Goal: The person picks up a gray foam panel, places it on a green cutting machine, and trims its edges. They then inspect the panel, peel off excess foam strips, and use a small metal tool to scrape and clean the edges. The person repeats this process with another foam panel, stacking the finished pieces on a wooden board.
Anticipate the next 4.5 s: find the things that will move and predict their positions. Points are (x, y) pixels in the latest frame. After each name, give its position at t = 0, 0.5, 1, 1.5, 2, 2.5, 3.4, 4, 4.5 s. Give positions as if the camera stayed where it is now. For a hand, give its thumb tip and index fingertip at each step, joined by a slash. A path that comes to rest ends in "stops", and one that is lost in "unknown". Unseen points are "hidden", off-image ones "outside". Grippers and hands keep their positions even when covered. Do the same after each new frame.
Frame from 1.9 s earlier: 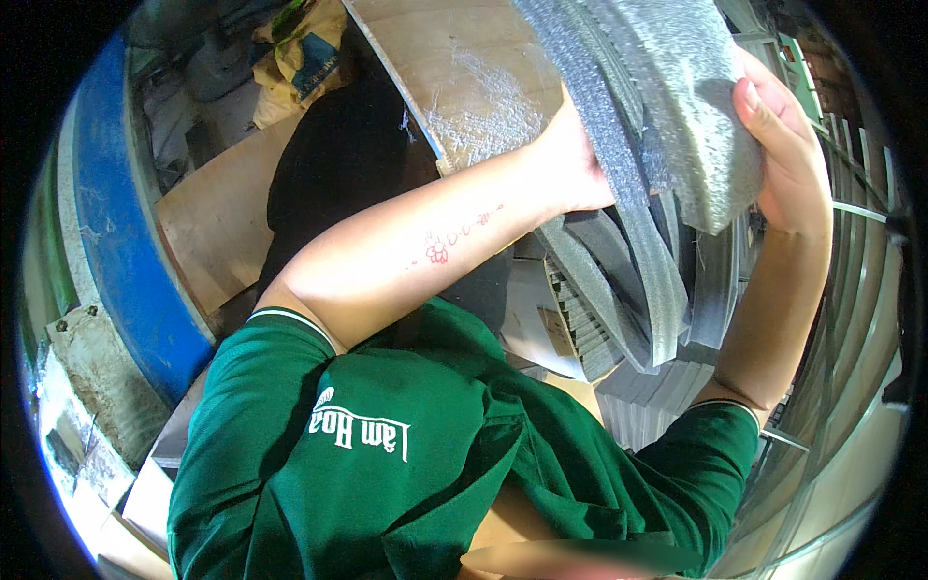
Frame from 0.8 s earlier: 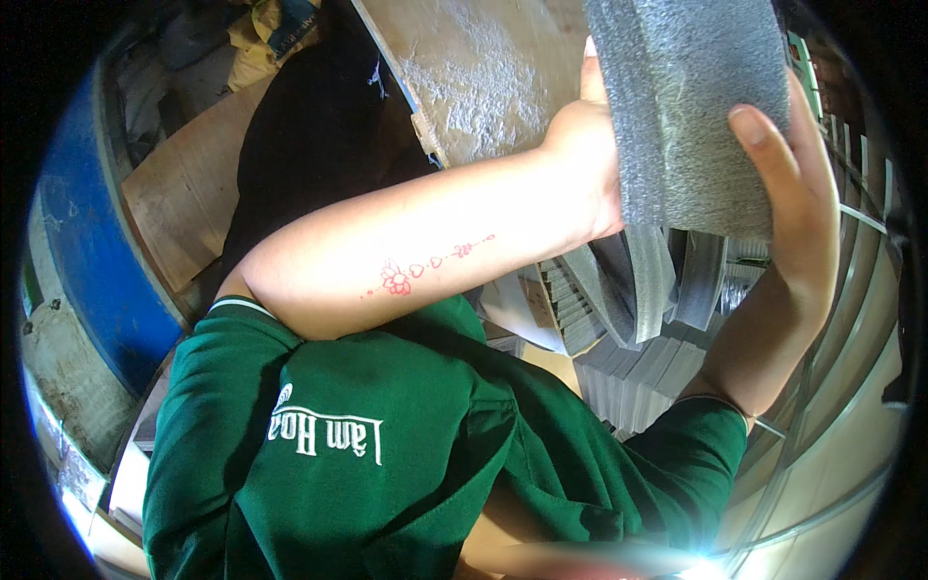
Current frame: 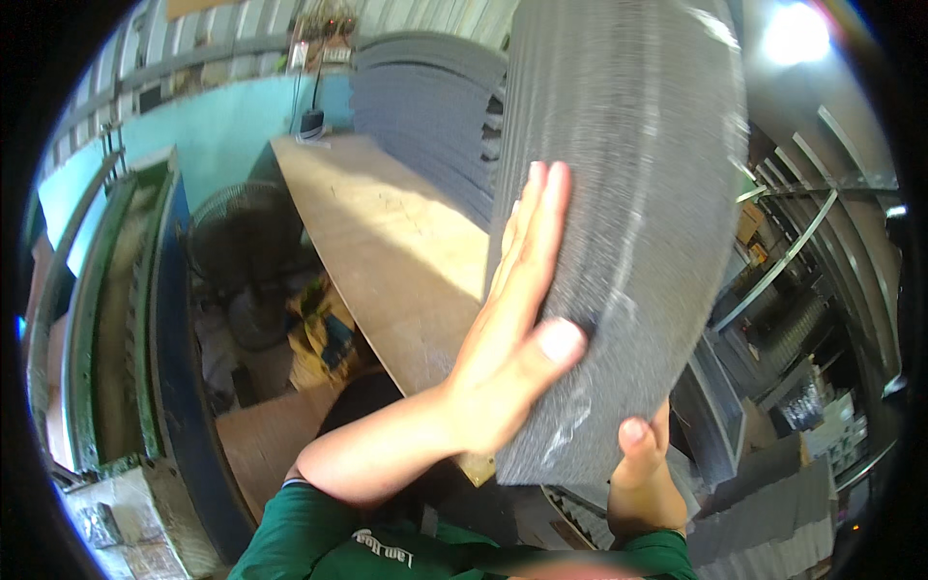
gray foam tray: (624, 217) (601, 278) (558, 315) (550, 323) (584, 291) (619, 268) (630, 248) (639, 236) (646, 213)
left hand: (566, 330)/(535, 183) (504, 388)/(510, 295) (513, 396)/(516, 311) (511, 387)/(503, 296) (516, 431)/(498, 303) (544, 374)/(510, 202) (536, 280)/(561, 196) (560, 310)/(553, 193) (569, 259)/(546, 166)
right hand: (624, 422)/(614, 325) (546, 424)/(555, 341) (560, 399)/(552, 339) (565, 390)/(551, 335) (525, 409)/(539, 360) (607, 371)/(635, 278) (619, 312)/(607, 277) (613, 313)/(596, 280) (625, 301)/(628, 230)

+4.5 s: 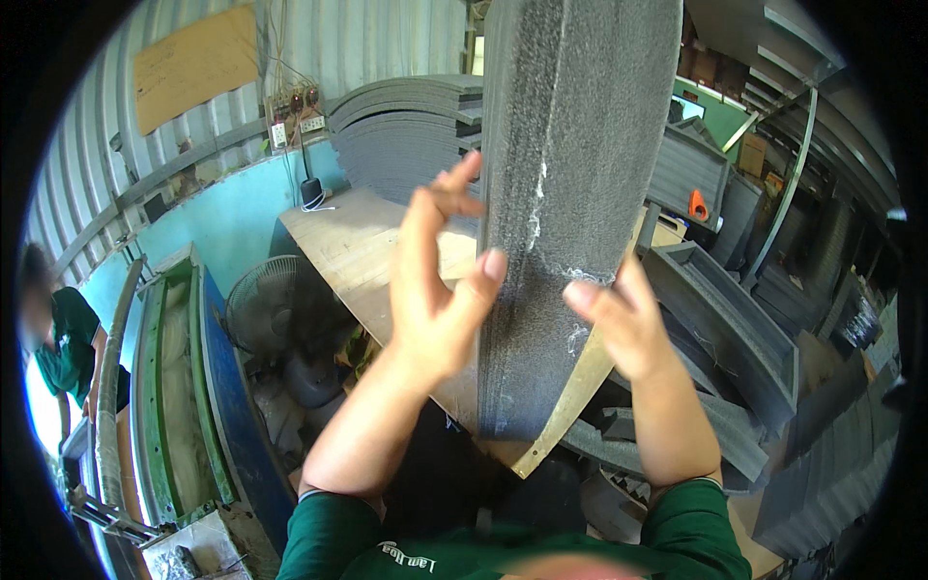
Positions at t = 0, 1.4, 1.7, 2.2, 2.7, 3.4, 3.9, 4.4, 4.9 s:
gray foam tray: (568, 188) (553, 167) (548, 239) (560, 307) (563, 361) (541, 334) (511, 356) (486, 376) (483, 324)
left hand: (505, 253)/(467, 184) outside (577, 65)/(564, 12) (544, 316)/(507, 216) (487, 444)/(479, 366) (513, 421)/(489, 346) (485, 432)/(445, 378) (440, 426)/(403, 284) (472, 457)/(415, 327)
right hand: (574, 272)/(570, 208) outside (587, 82)/(661, 20) (575, 302)/(610, 244) (513, 426)/(527, 388) (537, 392)/(565, 333) (528, 441)/(536, 364) (468, 364)/(519, 336) (458, 365)/(496, 360)

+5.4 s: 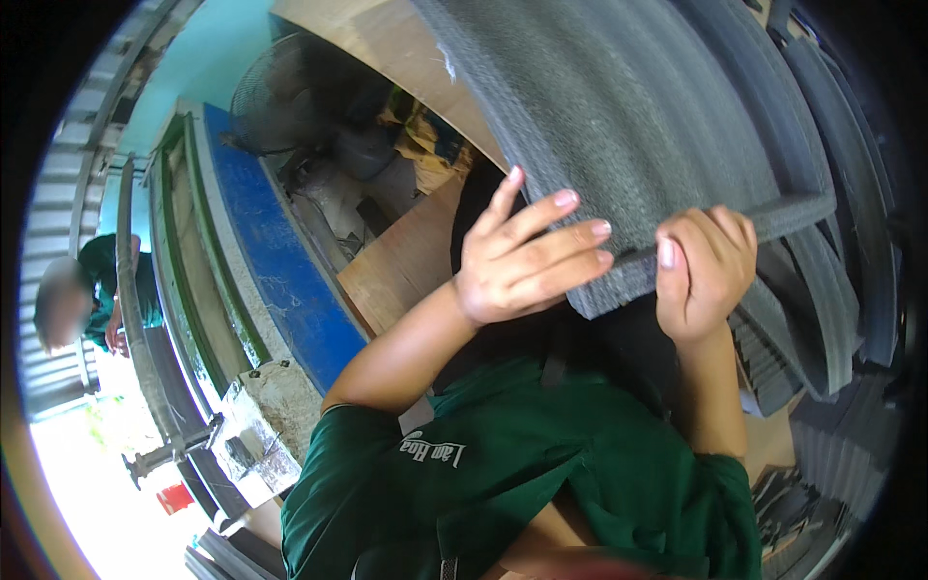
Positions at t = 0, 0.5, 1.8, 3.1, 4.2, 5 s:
gray foam tray: (609, 116) (626, 112) (649, 63) (528, 8) outside hidden
left hand: (582, 264)/(602, 259) (584, 269)/(591, 264) (465, 93)/(397, 71) (373, 95)/(385, 66) (390, 109)/(403, 90) unknown
right hand: (659, 240)/(667, 243) (660, 259)/(661, 243) (742, 195)/(762, 162) (728, 128)/(742, 103) (719, 156)/(729, 134) (722, 152)/(723, 108)

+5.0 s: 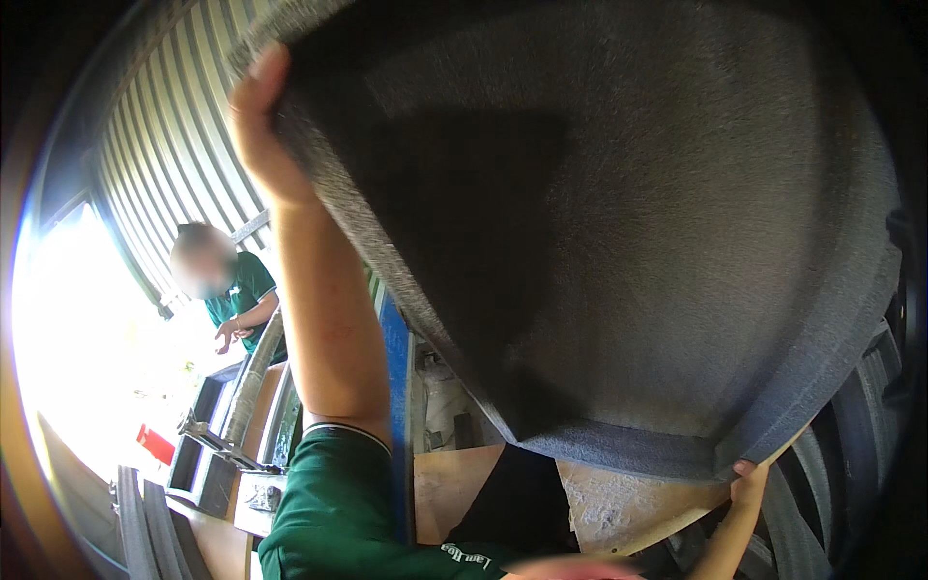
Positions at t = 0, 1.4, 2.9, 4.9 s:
gray foam tray: (602, 217) (619, 218) (647, 296) (624, 401)
left hand: (222, 81)/(270, 39) (250, 44)/(327, 6) (484, 268)/(500, 250) (529, 356)/(533, 337)
right hand: (735, 468)/(757, 426) (737, 468)/(757, 428) (752, 467)/(770, 434) (743, 448)/(758, 426)

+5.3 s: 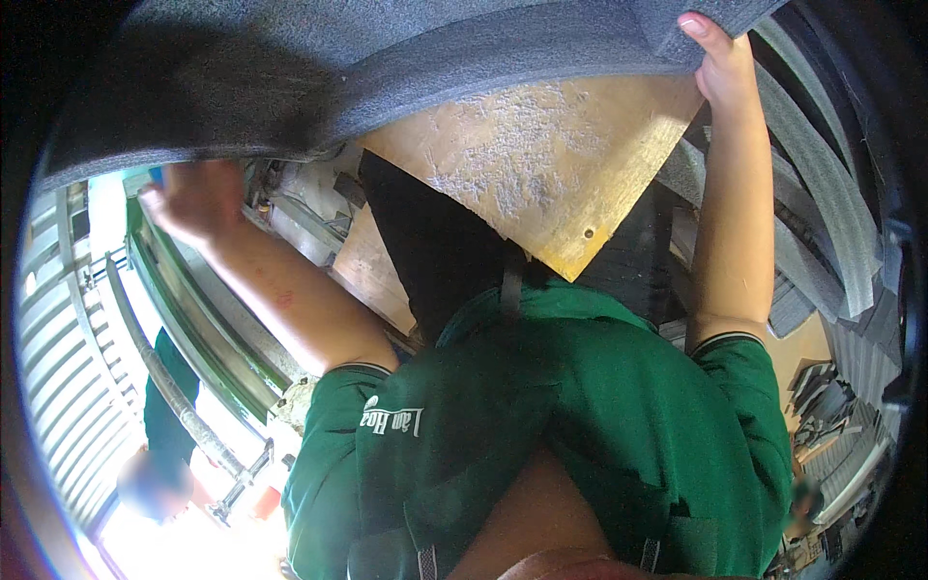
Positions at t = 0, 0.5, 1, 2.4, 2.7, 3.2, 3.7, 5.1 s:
gray foam tray: (435, 36) (443, 24) outside outside outside outside outside hidden
left hand: (156, 163)/(180, 101) (177, 90)/(186, 55) (250, 76)/(239, 67) unknown
right hand: (679, 25)/outside (680, 23)/outside (678, 24)/outside (676, 30)/outside (669, 28)/outside (669, 25)/outside (671, 26)/outside (619, 12)/outside

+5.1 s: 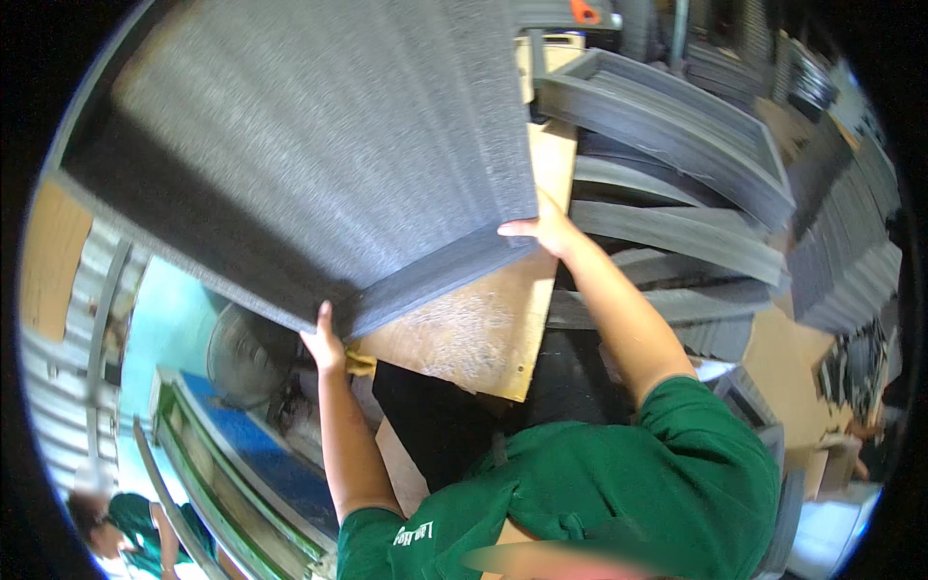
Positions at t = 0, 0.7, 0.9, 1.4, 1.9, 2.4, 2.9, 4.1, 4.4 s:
gray foam tray: (319, 138) (892, 285) hidden hidden hidden hidden hidden hidden hidden
gray foam tray: (670, 130) (670, 130) (670, 130) (654, 109) (449, 138) (379, 254) (403, 258) (440, 257) (406, 252)
left hand: (324, 303)/(312, 294) (348, 322)/(350, 307) (346, 325)/(349, 310) (348, 327)/(351, 314) (350, 346)/(332, 301) (350, 394)/(309, 379) (184, 391)/(177, 365) (238, 256)/(248, 254) (186, 344)/(194, 320)
right hand: (498, 233)/(504, 179) (736, 251)/(794, 237) (705, 203)/(721, 177) (679, 175)/(694, 136) (625, 156)/(578, 124) (506, 314)/(489, 255) (500, 335)/(482, 296) (506, 339)/(488, 304) (500, 353)/(484, 307)

